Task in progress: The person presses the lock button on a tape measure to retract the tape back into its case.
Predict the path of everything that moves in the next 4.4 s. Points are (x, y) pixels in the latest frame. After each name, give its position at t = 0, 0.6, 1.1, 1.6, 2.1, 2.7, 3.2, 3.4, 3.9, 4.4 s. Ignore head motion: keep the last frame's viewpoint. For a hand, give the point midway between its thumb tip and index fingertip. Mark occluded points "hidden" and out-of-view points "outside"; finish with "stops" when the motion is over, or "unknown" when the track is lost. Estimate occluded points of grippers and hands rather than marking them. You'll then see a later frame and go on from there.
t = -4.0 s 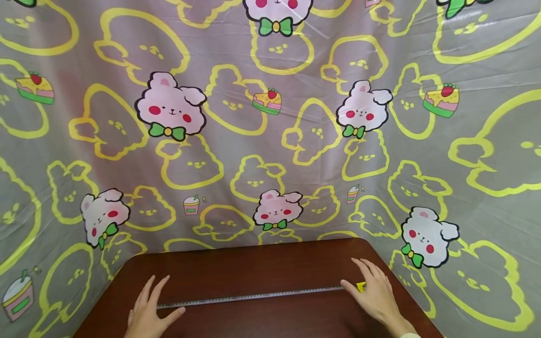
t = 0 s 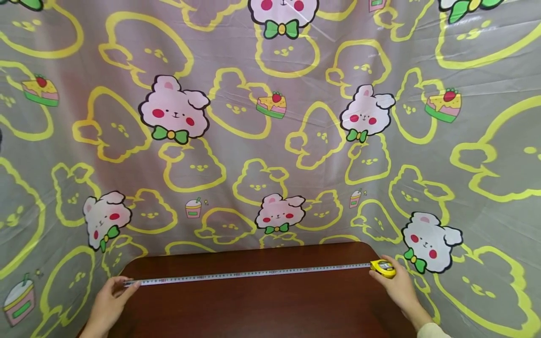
yellow tape measure: (383, 269) (387, 265) (390, 263) (391, 263) (389, 264) (386, 265) (376, 263) (371, 263) (364, 265) (356, 267)
left hand: (132, 280) (131, 274) (133, 275) (133, 274) (133, 275) (135, 279) (141, 278) (142, 279) (145, 279) (149, 278)
right hand: (376, 264) (380, 260) (382, 259) (384, 259) (385, 260) (378, 260) (369, 258) (365, 259) (357, 260) (350, 262)

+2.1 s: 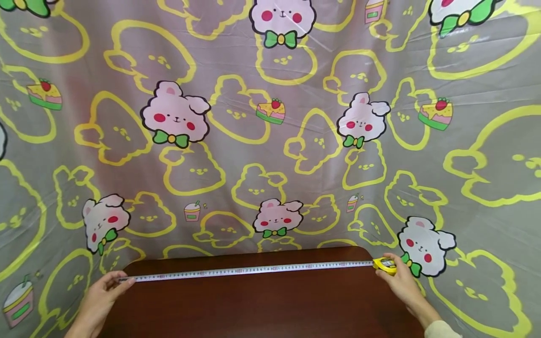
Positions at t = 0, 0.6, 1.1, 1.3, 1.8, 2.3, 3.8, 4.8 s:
yellow tape measure: (385, 266) (381, 267) (371, 265) (367, 265) (360, 267) (353, 268) (334, 273) (321, 275)
left hand: (132, 278) (134, 281) (139, 281) (140, 281) (143, 282) (147, 281) (161, 282) (174, 282)
right hand: (381, 263) (375, 263) (366, 262) (362, 262) (354, 263) (347, 265) (327, 271) (314, 274)

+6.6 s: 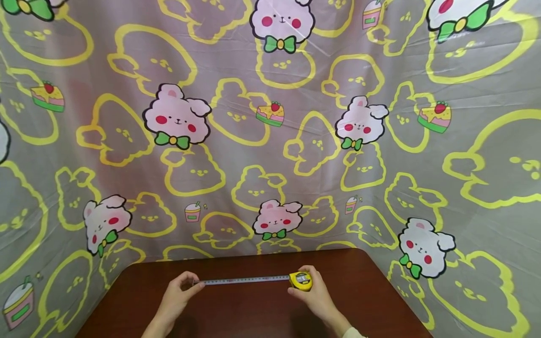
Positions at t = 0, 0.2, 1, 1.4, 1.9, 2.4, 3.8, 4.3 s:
yellow tape measure: (301, 281) (300, 281) (291, 283) (287, 284) (282, 285) (277, 287) (264, 291) (263, 293)
left hand: (201, 283) (203, 283) (212, 285) (215, 285) (220, 285) (225, 286) (250, 288) (252, 288)
right hand: (293, 281) (292, 281) (283, 283) (280, 285) (274, 286) (269, 288) (257, 292) (256, 294)

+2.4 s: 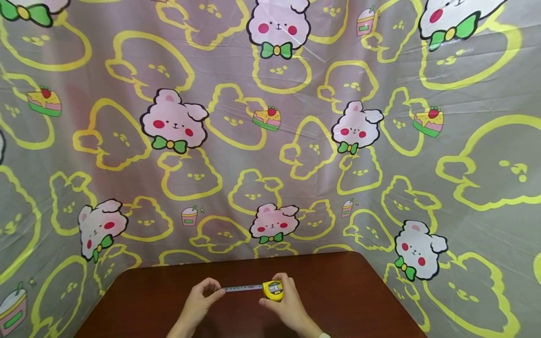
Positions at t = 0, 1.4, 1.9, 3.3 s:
yellow tape measure: (274, 290) (261, 295) (260, 297) (263, 304)
left hand: (222, 290) (248, 292) (249, 292) (242, 291)
right hand: (266, 291) (254, 296) (253, 298) (256, 306)

